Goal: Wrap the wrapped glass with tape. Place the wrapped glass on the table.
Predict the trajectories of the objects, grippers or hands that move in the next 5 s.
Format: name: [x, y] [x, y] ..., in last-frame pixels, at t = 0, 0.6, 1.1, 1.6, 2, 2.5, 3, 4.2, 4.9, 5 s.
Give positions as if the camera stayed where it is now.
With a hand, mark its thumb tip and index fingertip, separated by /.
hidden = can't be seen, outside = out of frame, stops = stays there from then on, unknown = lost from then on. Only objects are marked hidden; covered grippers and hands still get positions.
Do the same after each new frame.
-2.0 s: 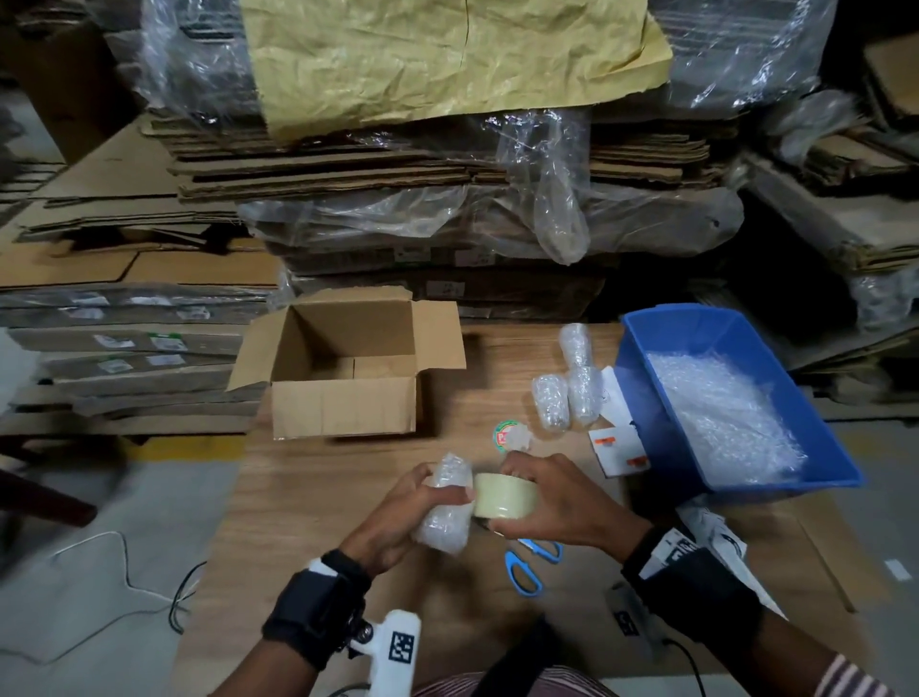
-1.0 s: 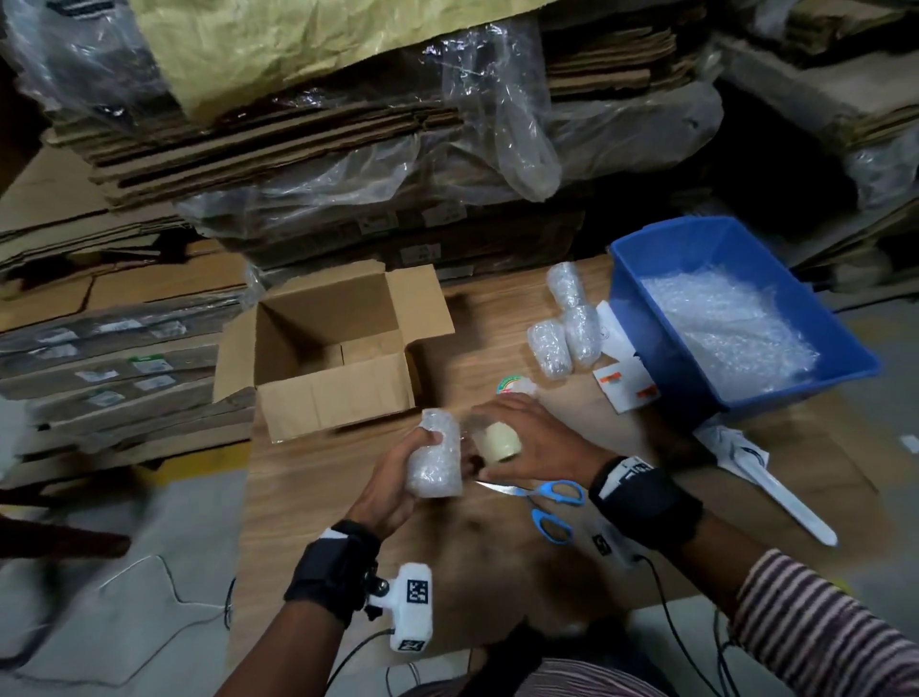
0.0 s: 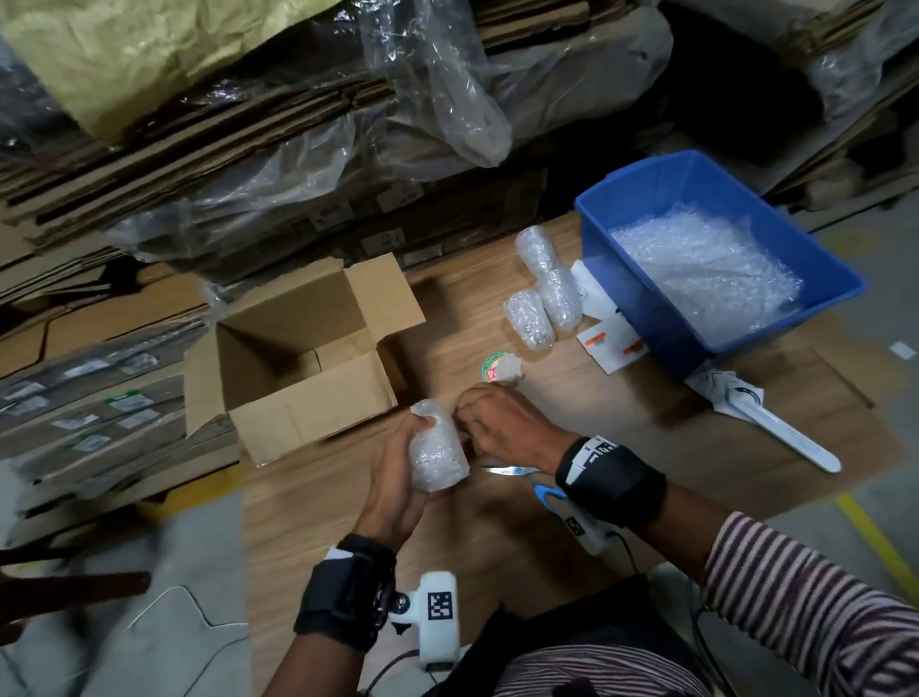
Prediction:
bubble-wrapped glass: [435, 447] [436, 454] [439, 454] [446, 459] [447, 463] [444, 466] [407, 481] [469, 471] [507, 395] [514, 378]
roll of clear tape: [488, 426] [507, 426] [507, 426] [507, 426] [507, 426] [507, 426] [507, 426] [643, 388] [647, 400] [647, 400]
blue-handled scissors: [531, 480] [538, 473] [585, 521] [501, 473] [501, 490] [489, 477] [489, 522] [535, 499] stops
left hand: [428, 415]/[441, 420] [439, 429]/[451, 422] [435, 430]/[450, 422] [433, 443]/[454, 428] [434, 448]/[456, 433] [422, 451]/[446, 436] [397, 462]/[413, 444] [451, 430]/[464, 415] [499, 378]/[523, 377] [492, 369]/[514, 364]
right hand: [475, 426]/[474, 438] [554, 505]/[560, 477] [596, 533]/[607, 537] [507, 446]/[494, 522] [500, 464]/[495, 529] [485, 465]/[495, 498] [490, 555]/[516, 562] [609, 407]/[632, 419] [504, 424]/[503, 370] [513, 399]/[508, 358]

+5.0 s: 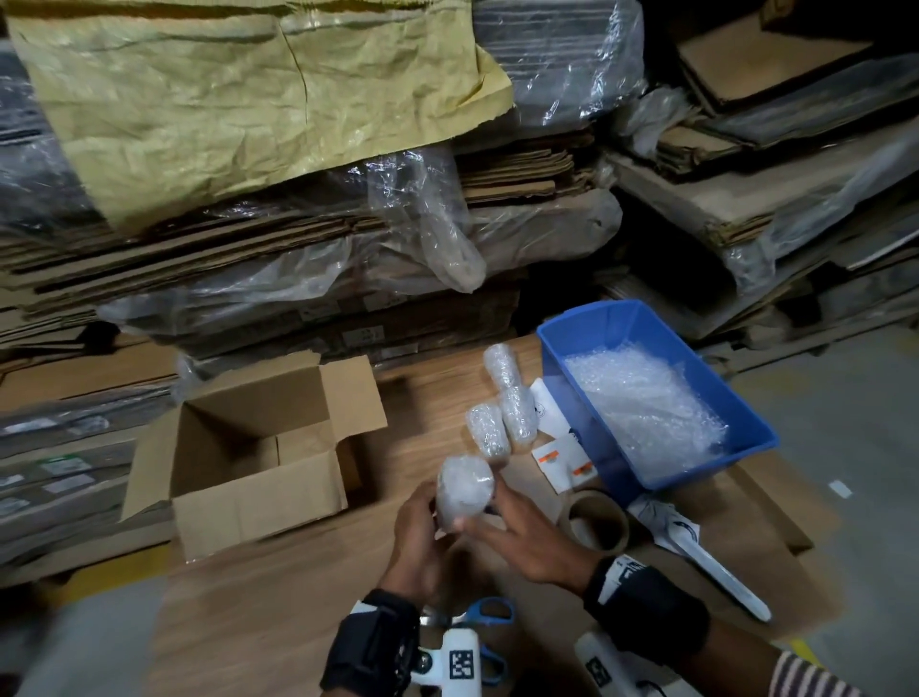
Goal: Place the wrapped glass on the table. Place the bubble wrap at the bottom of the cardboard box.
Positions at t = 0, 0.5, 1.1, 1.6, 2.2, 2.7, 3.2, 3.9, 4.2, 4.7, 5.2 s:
bubble-wrapped glass: [464, 490] [452, 447] [457, 367] [467, 369] [475, 377] stops
blue-handled scissors: [477, 627] [477, 627] [477, 627] [477, 627] [477, 627] [468, 639] [498, 548] hidden hidden hidden [517, 552]
open cardboard box: [256, 453] [256, 453] [256, 453] [256, 453] [256, 453] [256, 453] [259, 445] [263, 446] [279, 505] [325, 586] [328, 552]
left hand: [442, 481]/[463, 478] [457, 438]/[466, 440] [465, 354]/[467, 374] [464, 380]/[471, 387] [444, 359]/[455, 357] [332, 424]/[341, 415] [291, 486]/[296, 458] [252, 491]/[261, 478] [273, 568]/[283, 552] [326, 656]/[335, 630] [508, 474]/[524, 468]
right hand: [457, 517]/[457, 474] [453, 474]/[455, 445] [476, 381]/[471, 371] [480, 383]/[479, 366] [449, 390]/[442, 385] [410, 630]/[437, 599] [475, 540]/[487, 539] [292, 476]/[287, 472] [316, 550]/[311, 553] [378, 628]/[374, 635] [594, 425]/[588, 427]

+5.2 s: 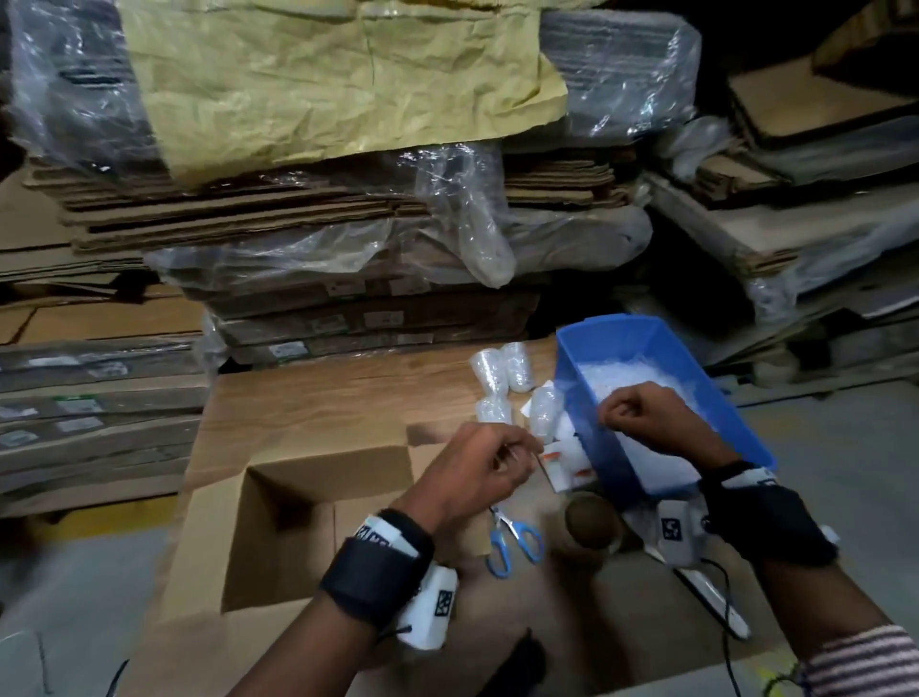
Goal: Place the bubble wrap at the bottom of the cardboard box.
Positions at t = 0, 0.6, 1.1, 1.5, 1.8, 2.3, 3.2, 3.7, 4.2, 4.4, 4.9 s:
large bubble wrap sheet: hidden [661, 423] [698, 389] [679, 384] [674, 395] [691, 364] [685, 378] [687, 366] [693, 376] [690, 385] [665, 373]
left hand: [526, 458]/[541, 454] [661, 453]/[639, 390] [680, 394]/[652, 331] [652, 366]/[644, 359] [659, 397]/[655, 363] [633, 405]/[621, 400] [679, 360]/[667, 379] [606, 358]/[604, 345] [576, 303]/[572, 311] [593, 302]/[601, 312] [636, 314]/[658, 330]
right hand: [609, 427]/[603, 427] [682, 419]/[697, 428] [732, 348]/[721, 364] [717, 332]/[706, 331] [686, 343]/[685, 348] [759, 296]/[763, 332] [728, 331]/[711, 326] [795, 309]/[785, 315] [873, 293]/[863, 302] [824, 299]/[822, 307] [691, 313]/[696, 312]

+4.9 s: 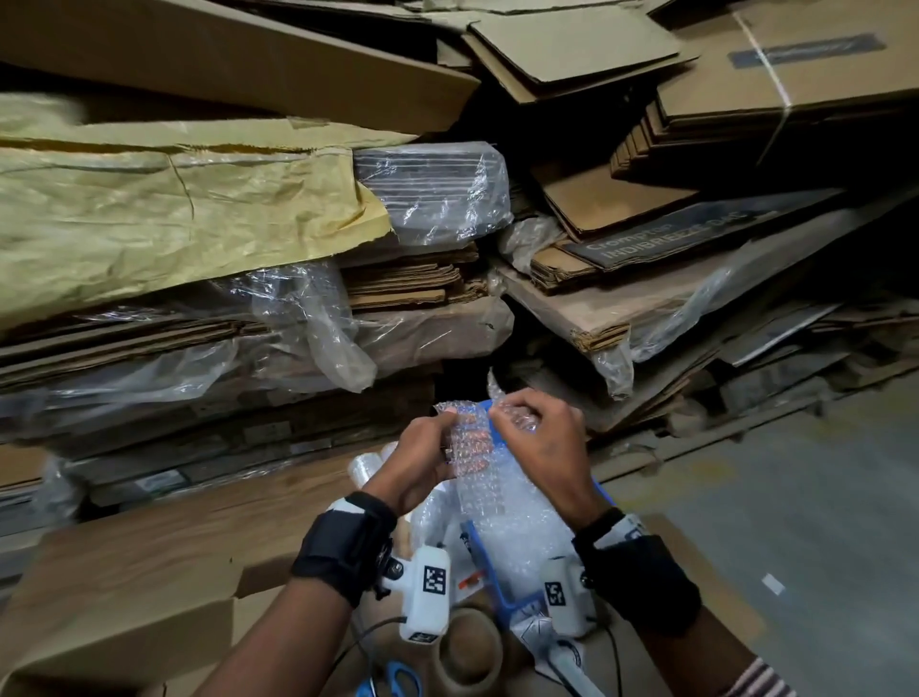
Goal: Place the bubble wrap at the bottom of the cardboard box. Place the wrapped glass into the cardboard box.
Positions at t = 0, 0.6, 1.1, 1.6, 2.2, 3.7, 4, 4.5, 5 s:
large bubble wrap sheet: [485, 474] [444, 478] [336, 549] [150, 637] outside outside outside outside [152, 689]
left hand: [453, 416]/[478, 428] [433, 434]/[447, 444] [278, 455]/[299, 464] [20, 621]/[28, 625] outside outside outside outside [251, 583]/[257, 581]
right hand: [496, 410]/[502, 408] [489, 439]/[483, 403] [378, 517]/[390, 498] [264, 563]/[260, 529] outside/[152, 677] unknown

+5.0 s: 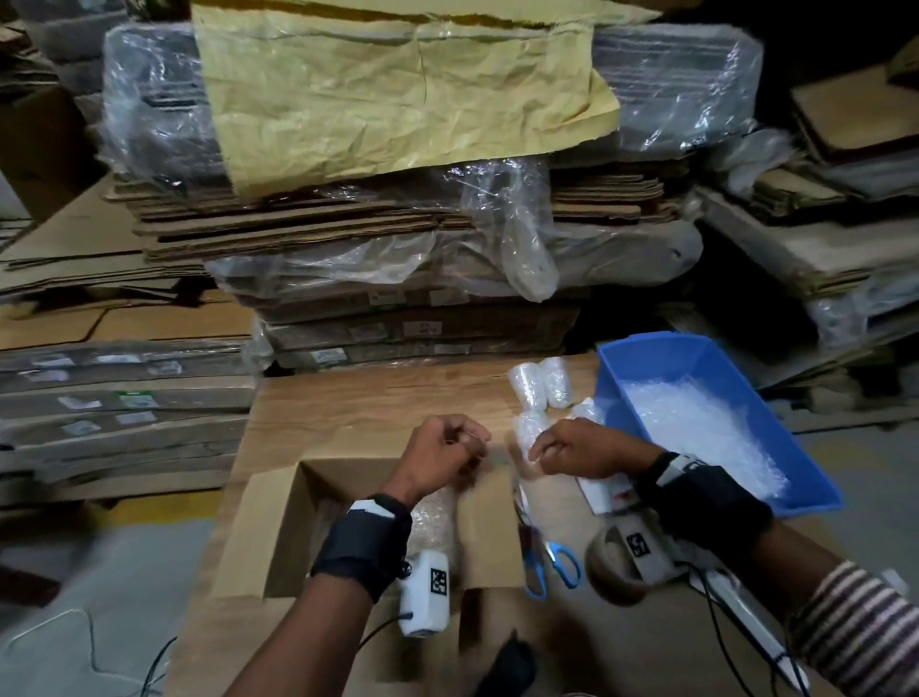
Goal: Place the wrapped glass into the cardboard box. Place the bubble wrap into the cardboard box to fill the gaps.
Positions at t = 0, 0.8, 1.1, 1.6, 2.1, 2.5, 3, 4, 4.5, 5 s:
bubble-wrapped glass: [531, 434] [541, 421] [545, 422] [561, 421] [505, 410] [377, 492] [356, 535] [358, 553] stops
bubble-wrapped glass: [586, 415] [578, 419] [579, 419] [593, 412] [557, 403] [431, 497] [409, 539] [414, 560] [417, 560] hidden
left hand: [476, 447]/[484, 447] [560, 434]/[527, 406] [556, 439]/[540, 411] [571, 422]/[557, 397] [509, 414]/[502, 377] [387, 485]/[382, 447] [361, 532]/[346, 478] [351, 537]/[348, 513] [394, 480]/[396, 482] [571, 446]/[581, 449]
right hand: [543, 465]/[530, 468] [566, 434]/[588, 402] [574, 439]/[587, 401] [583, 425]/[595, 395] [546, 410]/[557, 375] [421, 499]/[432, 456] [395, 546]/[406, 501] [422, 523]/[425, 533] [452, 478]/[442, 488] [676, 437]/[677, 439]

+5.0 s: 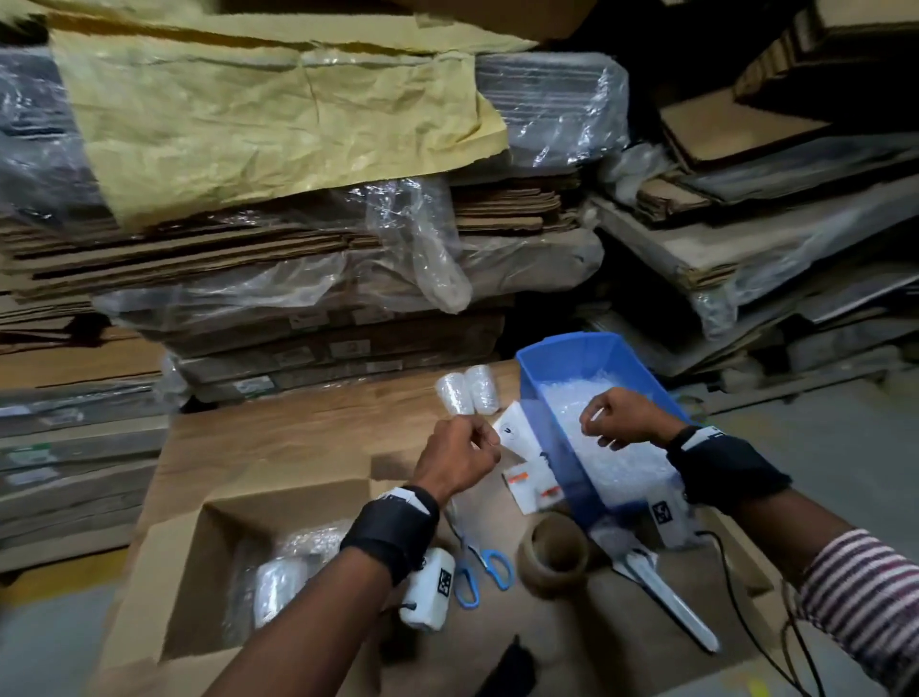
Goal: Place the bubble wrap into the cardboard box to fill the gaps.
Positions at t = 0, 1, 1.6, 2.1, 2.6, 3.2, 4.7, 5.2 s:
small bubble wrap sheet: hidden [603, 413] [638, 386] [601, 389] [530, 403] [486, 442] [347, 472] [275, 489]
left hand: [485, 451]/[494, 452] [572, 430]/[586, 403] [607, 385]/[595, 392] [548, 410]/[542, 403] [469, 422]/[474, 397] [429, 454]/[425, 452] [344, 506]/[322, 450] [259, 551]/[225, 526]
right hand: [584, 430]/[586, 432] [626, 434]/[624, 445] [707, 317]/[638, 365] [642, 371]/[630, 374] [594, 389]/[581, 380] [538, 412]/[542, 410] [345, 457]/[359, 426] [277, 492]/[275, 477]

